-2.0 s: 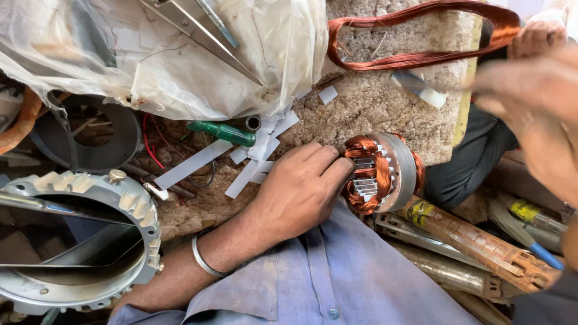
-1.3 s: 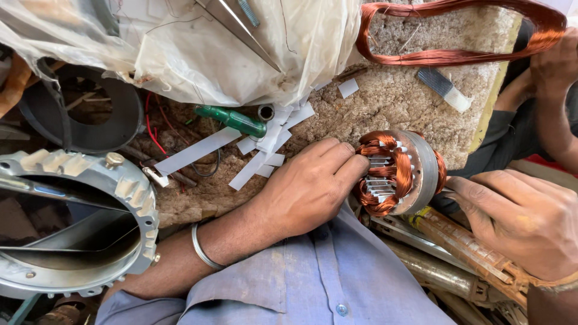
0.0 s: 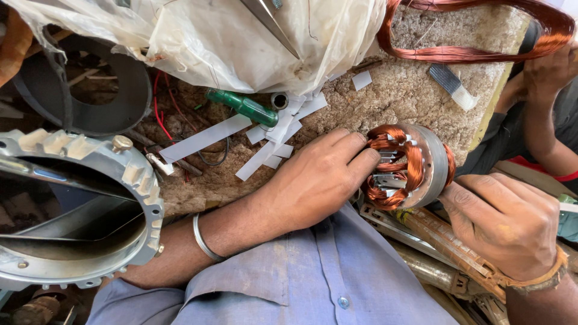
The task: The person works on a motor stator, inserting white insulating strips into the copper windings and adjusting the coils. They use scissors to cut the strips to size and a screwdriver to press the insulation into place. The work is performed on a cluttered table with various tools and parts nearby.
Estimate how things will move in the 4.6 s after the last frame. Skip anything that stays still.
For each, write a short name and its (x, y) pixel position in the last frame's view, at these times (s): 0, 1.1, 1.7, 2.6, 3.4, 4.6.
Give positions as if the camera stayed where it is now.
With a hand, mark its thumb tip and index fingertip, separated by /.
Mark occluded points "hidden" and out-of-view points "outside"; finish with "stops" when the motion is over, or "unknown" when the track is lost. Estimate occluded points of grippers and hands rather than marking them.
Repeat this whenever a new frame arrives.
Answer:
long flat metal blade: (470, 188) (466, 181) (455, 190) (468, 185) (462, 185) (462, 181)
right hand: (450, 196)/(449, 185) (451, 187)/(450, 179) (460, 191)/(460, 181) (457, 185)/(454, 180) (451, 189)/(445, 178) (462, 186)/(458, 181)

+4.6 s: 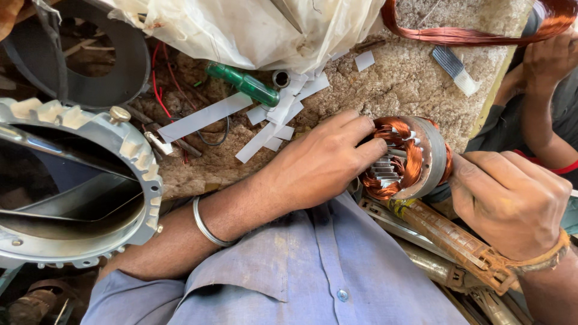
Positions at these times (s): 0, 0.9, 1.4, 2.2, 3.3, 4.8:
long flat metal blade: (461, 164) (458, 163) (454, 165) (458, 168) (456, 176) (459, 167)
left hand: (356, 157)/(371, 150) (359, 162)/(367, 156) (364, 162)/(365, 152) (362, 153)/(374, 144) (358, 151)/(381, 140) (362, 158)/(380, 142)

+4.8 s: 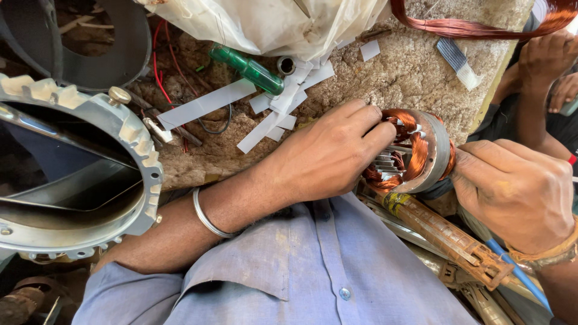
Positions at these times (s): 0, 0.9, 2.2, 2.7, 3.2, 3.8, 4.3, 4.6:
left hand: (364, 150)/(383, 134) (362, 149)/(362, 121) (365, 148)/(365, 118) (362, 145)/(364, 121) (364, 143)/(361, 123) stops
right hand: (456, 166)/(453, 158) (464, 175)/(462, 162) (460, 166)/(455, 161) (456, 164)/(454, 162) (458, 172)/(456, 162) (458, 171)/(456, 169) (458, 167)/(456, 162) (466, 173)/(459, 157)

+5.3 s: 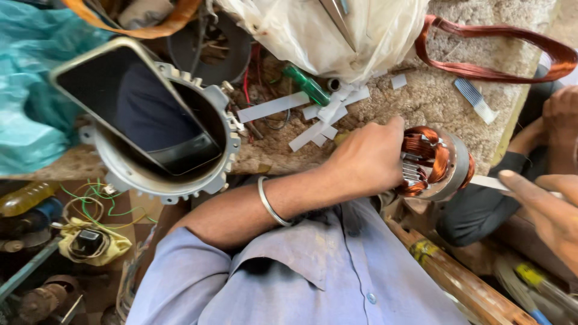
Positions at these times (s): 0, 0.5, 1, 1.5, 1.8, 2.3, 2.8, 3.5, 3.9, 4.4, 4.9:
long flat metal blade: (506, 186) (493, 106) outside outside stops
blue-handled scissors: (334, 16) (334, 16) (334, 16) (334, 16) (334, 16) (334, 16) outside (330, 212) (330, 199) hidden hidden
white insulating strip: hidden hidden hidden (370, 223) (383, 220) (327, 270) (291, 295) (308, 229) (341, 209) (394, 265) (402, 286)
left hand: (395, 158)/(389, 139) (353, 162)/(344, 157) (319, 189)/(308, 185) (344, 213)/(347, 212) (353, 263)/(354, 258) (294, 280)/(283, 280) (257, 300)/(242, 306) (292, 227)/(296, 222) (328, 196)/(330, 196) (368, 246)/(367, 241) (370, 265)/(369, 262)
right hand: (516, 197)/(510, 178) (526, 138)/(518, 125) outside (403, 228)/(410, 214) (375, 205)/(385, 175) (346, 18)/outside outside (328, 248)/(349, 264) (331, 258)/(357, 239) (317, 232)/(313, 222) (315, 234)/(320, 230)

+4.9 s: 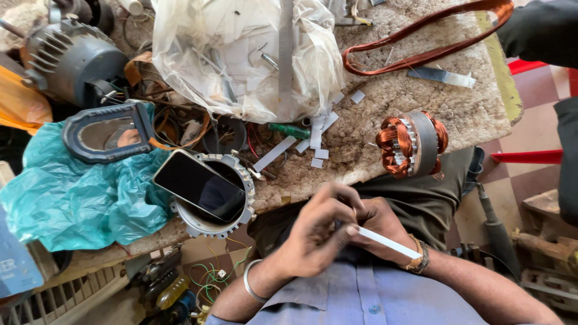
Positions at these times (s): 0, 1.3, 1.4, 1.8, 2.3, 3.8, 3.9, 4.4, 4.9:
copper-wound motor stator: (412, 144) (412, 144) (412, 144) (411, 142) (415, 143) (417, 140) (417, 139) (419, 140) (423, 139)
blue-handled scissors: hidden (531, 183) (516, 181) (427, 159) (384, 153) (379, 158) (379, 157) (448, 165) (486, 191)
white insulating strip: (384, 241) (365, 160) (368, 160) (408, 148) (420, 148) (426, 148) (428, 148) (415, 153) (422, 150)
left hand: (350, 231)/(346, 228) (359, 162)/(360, 157) (364, 162)/(366, 155) (376, 158)/(373, 156) (380, 156)/(380, 151) (381, 155)/(376, 148) (381, 155)/(378, 148) (381, 154)/(385, 150) (388, 156)/(390, 149)
right hand: (337, 235)/(346, 233) (504, 186)/(510, 163) (496, 184)/(501, 160) (465, 157)/(478, 131) (451, 152)/(472, 124) (444, 151)/(467, 111) (442, 153)/(467, 110) (472, 161)/(482, 136) (485, 215)/(475, 204)

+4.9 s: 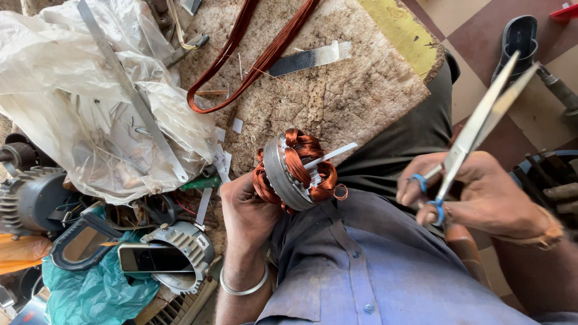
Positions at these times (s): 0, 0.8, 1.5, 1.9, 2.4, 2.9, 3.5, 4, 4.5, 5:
blue-handled scissors: (461, 149) (396, 218) (396, 203) (453, 128) (331, 158) (312, 151) (301, 145) (295, 137) (296, 137) (298, 143)
left hand: (289, 184)/(285, 179) (289, 185)/(286, 179) (287, 183)/(284, 181) (286, 183)/(285, 179) (294, 191)/(284, 176) (291, 190)/(281, 171) (283, 183)/(281, 165) (290, 185)/(282, 177) stops
right hand: (421, 220)/(410, 204) (445, 277)/(459, 253) (448, 258)/(472, 242) (410, 205)/(404, 187) (361, 158)/(373, 130) (351, 163)/(362, 115) (339, 166)/(350, 112) (336, 162)/(350, 108) (336, 166)/(349, 111) (337, 171)/(350, 115)

